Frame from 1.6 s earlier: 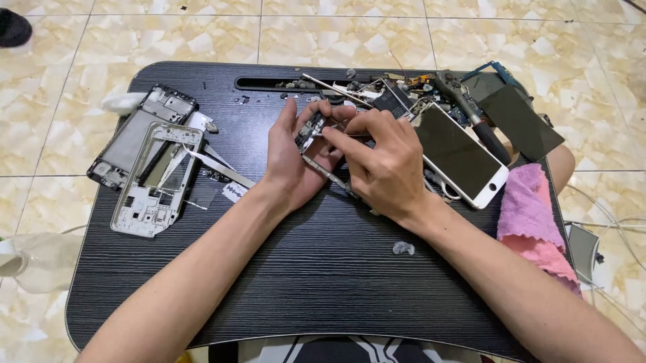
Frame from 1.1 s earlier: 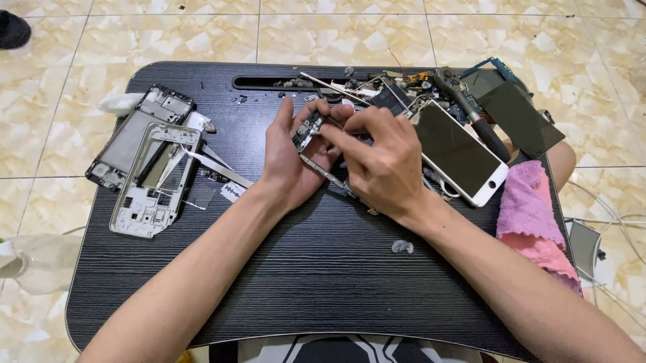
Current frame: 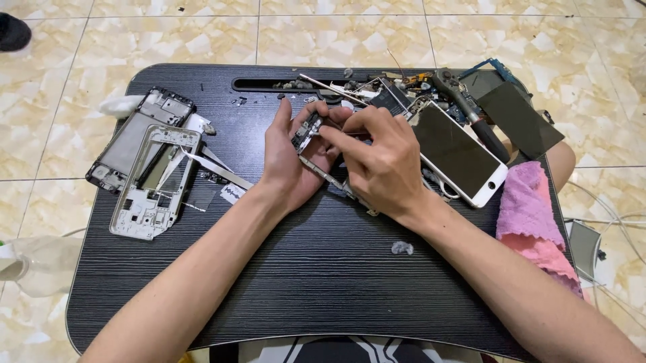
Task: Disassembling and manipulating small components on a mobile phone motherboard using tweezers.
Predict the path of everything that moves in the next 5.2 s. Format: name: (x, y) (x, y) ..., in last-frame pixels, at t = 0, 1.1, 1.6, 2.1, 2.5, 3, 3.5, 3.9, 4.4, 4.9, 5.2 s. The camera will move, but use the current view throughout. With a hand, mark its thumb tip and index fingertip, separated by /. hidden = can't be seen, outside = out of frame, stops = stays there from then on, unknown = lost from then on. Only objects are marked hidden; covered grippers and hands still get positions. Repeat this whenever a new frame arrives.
right hand: (342, 134)/(315, 130) (341, 139)/(312, 134) (342, 142)/(315, 139) stops

